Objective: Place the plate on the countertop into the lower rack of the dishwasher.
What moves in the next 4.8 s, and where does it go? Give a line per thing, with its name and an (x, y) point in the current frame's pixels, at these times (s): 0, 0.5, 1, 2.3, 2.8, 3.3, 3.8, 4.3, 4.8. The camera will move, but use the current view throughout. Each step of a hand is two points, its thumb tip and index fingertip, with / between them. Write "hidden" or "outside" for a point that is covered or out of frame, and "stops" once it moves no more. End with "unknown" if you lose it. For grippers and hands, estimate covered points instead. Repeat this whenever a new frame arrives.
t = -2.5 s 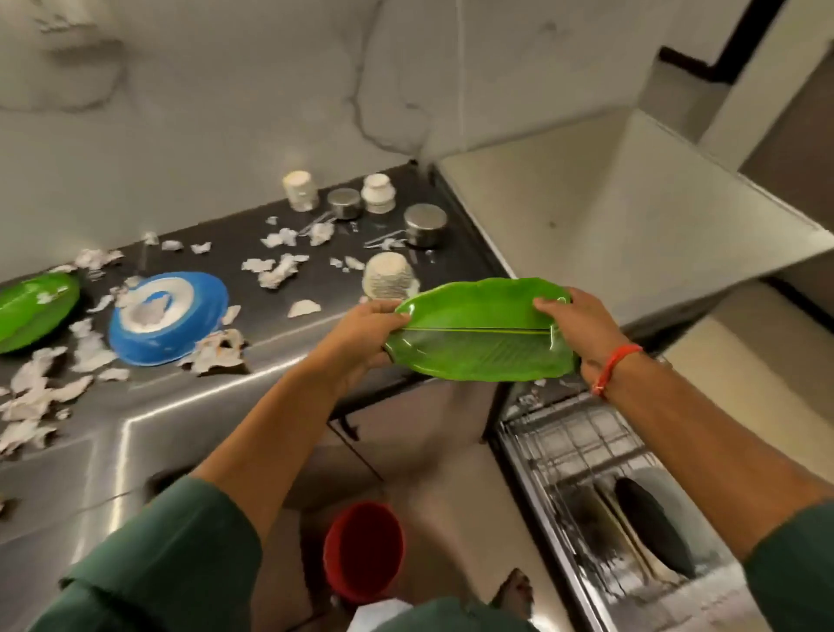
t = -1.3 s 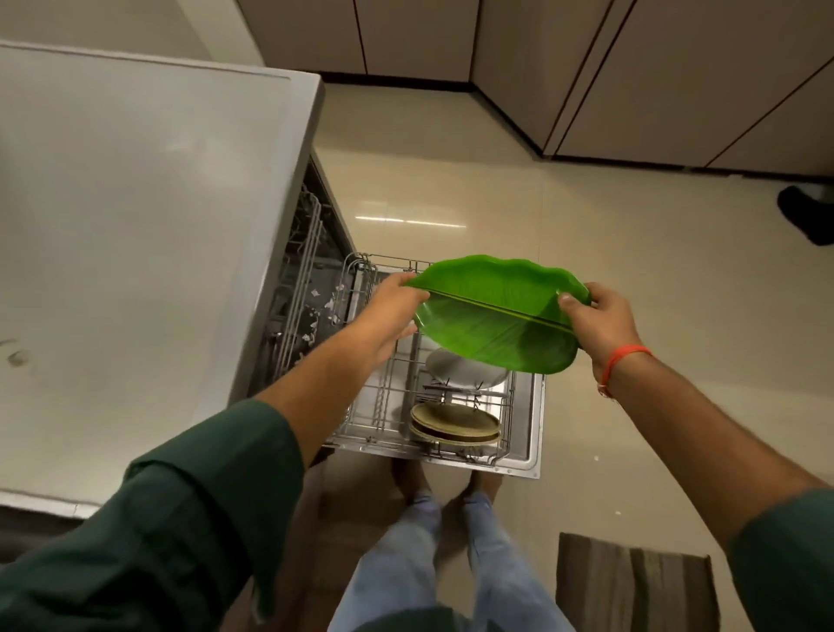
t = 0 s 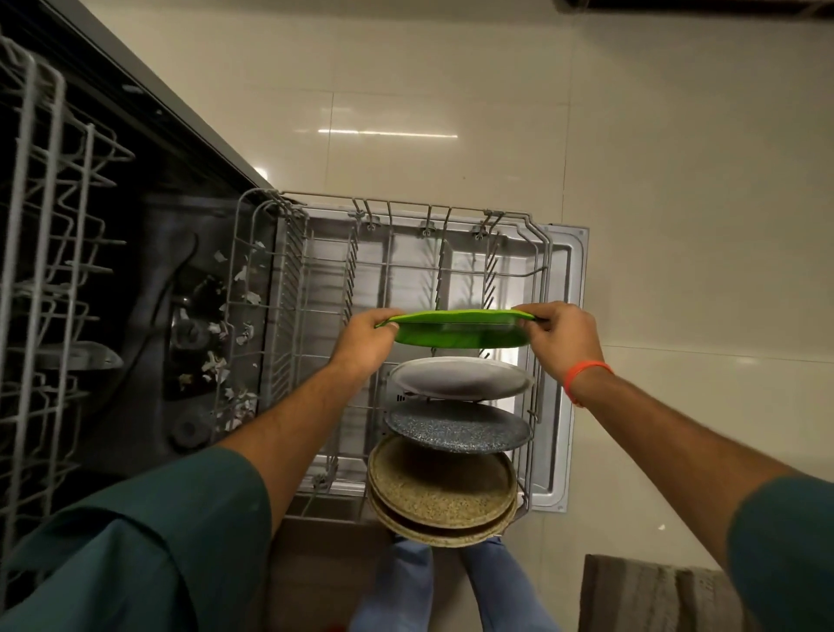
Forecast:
green leaf-shaped plate: (459, 327) (452, 343) (448, 346) hidden (455, 355) stops
white plate: (460, 378) (460, 378) (460, 378) (438, 328) (455, 413) (461, 402) (463, 386) (458, 374) (457, 388)
left hand: (391, 327)/(404, 314) (391, 344)/(400, 327) (387, 350)/(385, 326) (370, 291)/(375, 272) (372, 400)/(390, 392) (393, 395)/(397, 402) (400, 373)/(408, 385) (400, 364)/(398, 352) (394, 378)/(389, 364)
right hand: (530, 324)/(515, 310) (522, 352)/(500, 340) (514, 350)/(495, 326) (501, 283)/(490, 277) (529, 408)/(523, 405) (530, 410)/(521, 415) (521, 385)/(514, 397) (513, 367)/(520, 350) (507, 381)/(514, 356)

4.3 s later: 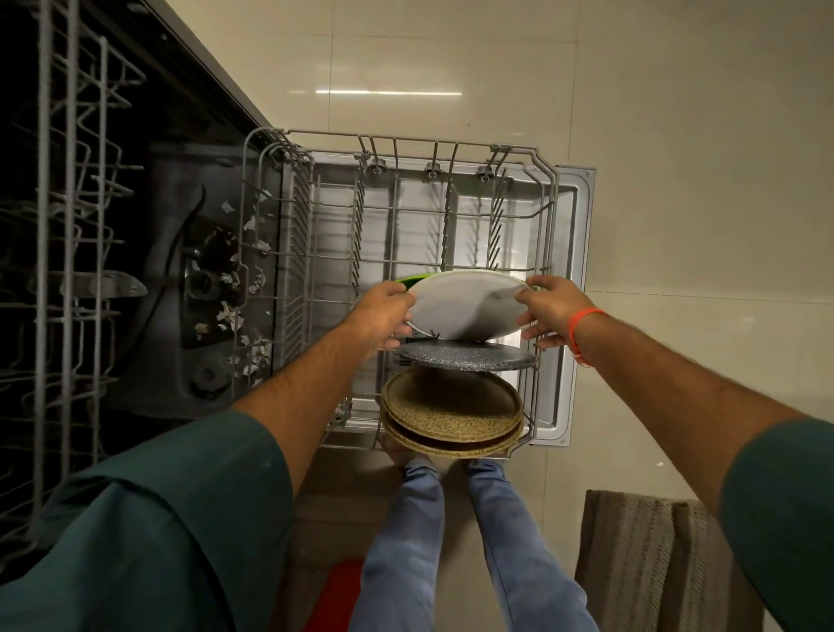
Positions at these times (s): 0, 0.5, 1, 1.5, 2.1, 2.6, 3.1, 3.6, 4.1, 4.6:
left hand: (410, 293)/(407, 285) (406, 299)/(401, 290) (371, 375)/(383, 361) unknown
right hand: (520, 293)/(527, 280) (515, 299)/(521, 279) (511, 344)/(504, 324) outside unknown

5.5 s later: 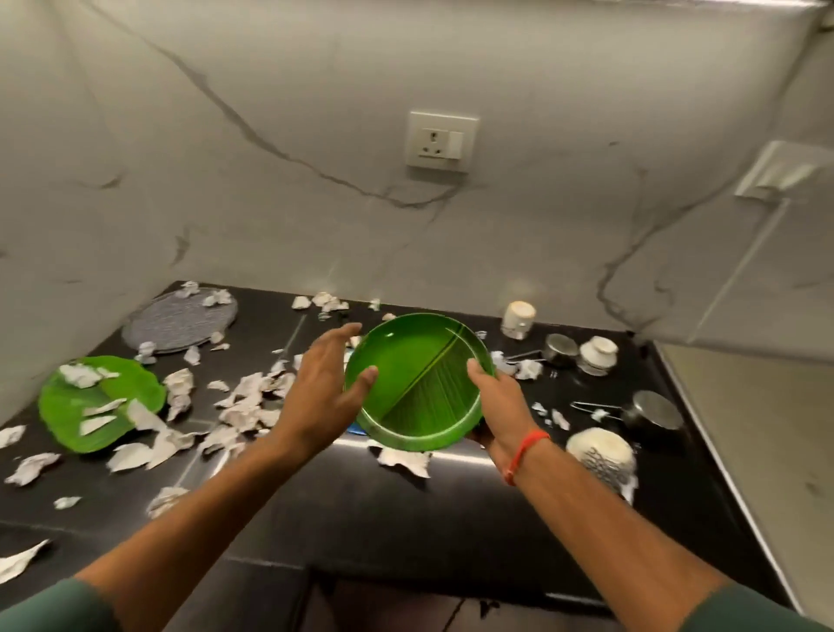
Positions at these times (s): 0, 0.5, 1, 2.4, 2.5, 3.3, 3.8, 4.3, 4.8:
round green plate: (420, 381) outside outside outside outside outside outside outside outside
left hand: (374, 366)/(358, 327) outside outside outside outside outside outside outside outside
right hand: (467, 364)/(451, 368) outside outside outside outside outside outside outside outside

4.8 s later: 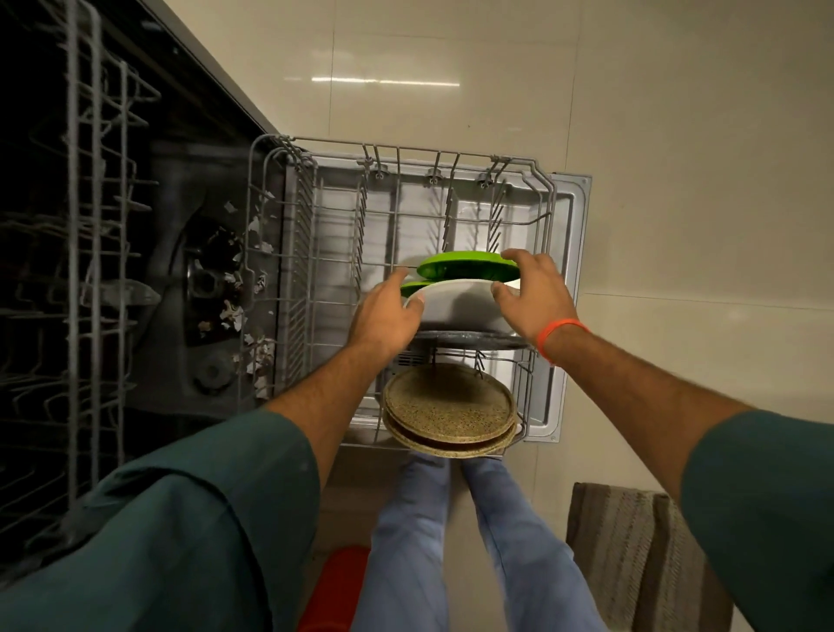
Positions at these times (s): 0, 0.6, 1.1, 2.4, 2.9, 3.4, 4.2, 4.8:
left hand: (419, 291)/(406, 262) (392, 364)/(365, 331) (330, 613)/(280, 551) unknown
right hand: (495, 282)/(505, 250) (490, 351)/(492, 314) (374, 532)/(365, 479) unknown

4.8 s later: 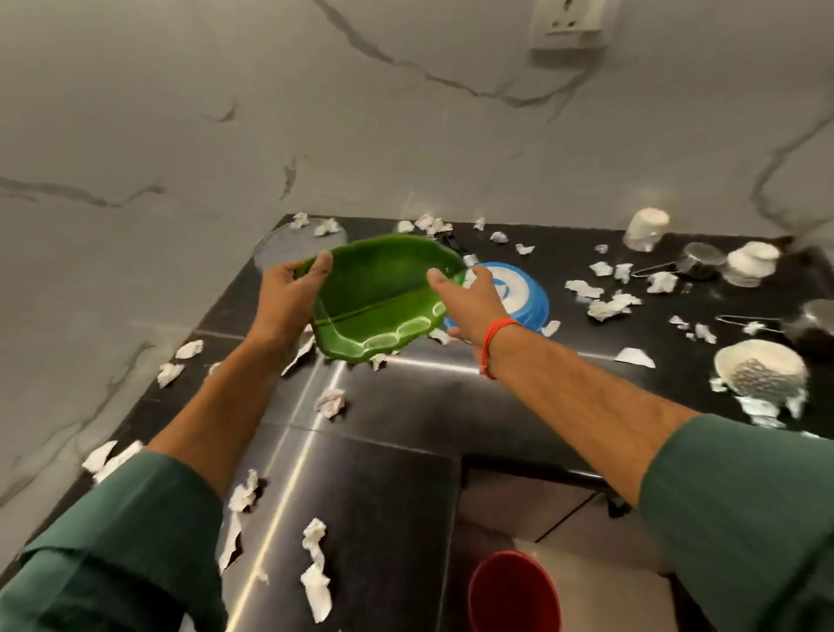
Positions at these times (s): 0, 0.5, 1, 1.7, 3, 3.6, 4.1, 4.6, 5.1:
green leaf-shaped plate: (384, 297) (709, 392) outside outside outside outside outside stops
left hand: (328, 257)/(337, 274) (669, 322)/(661, 338) outside outside outside outside outside outside outside
right hand: (426, 271)/(469, 265) (809, 389)/(795, 378) outside unknown

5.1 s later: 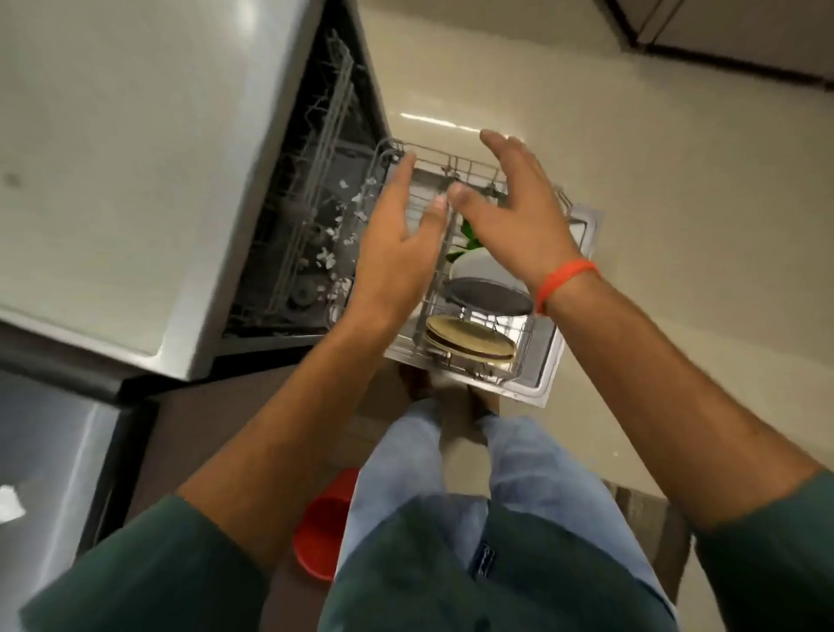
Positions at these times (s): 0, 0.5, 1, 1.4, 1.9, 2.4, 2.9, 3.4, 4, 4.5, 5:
left hand: (443, 193)/(407, 152) (69, 419)/outside unknown
right hand: (454, 180)/(486, 126) (67, 349)/(47, 170) unknown

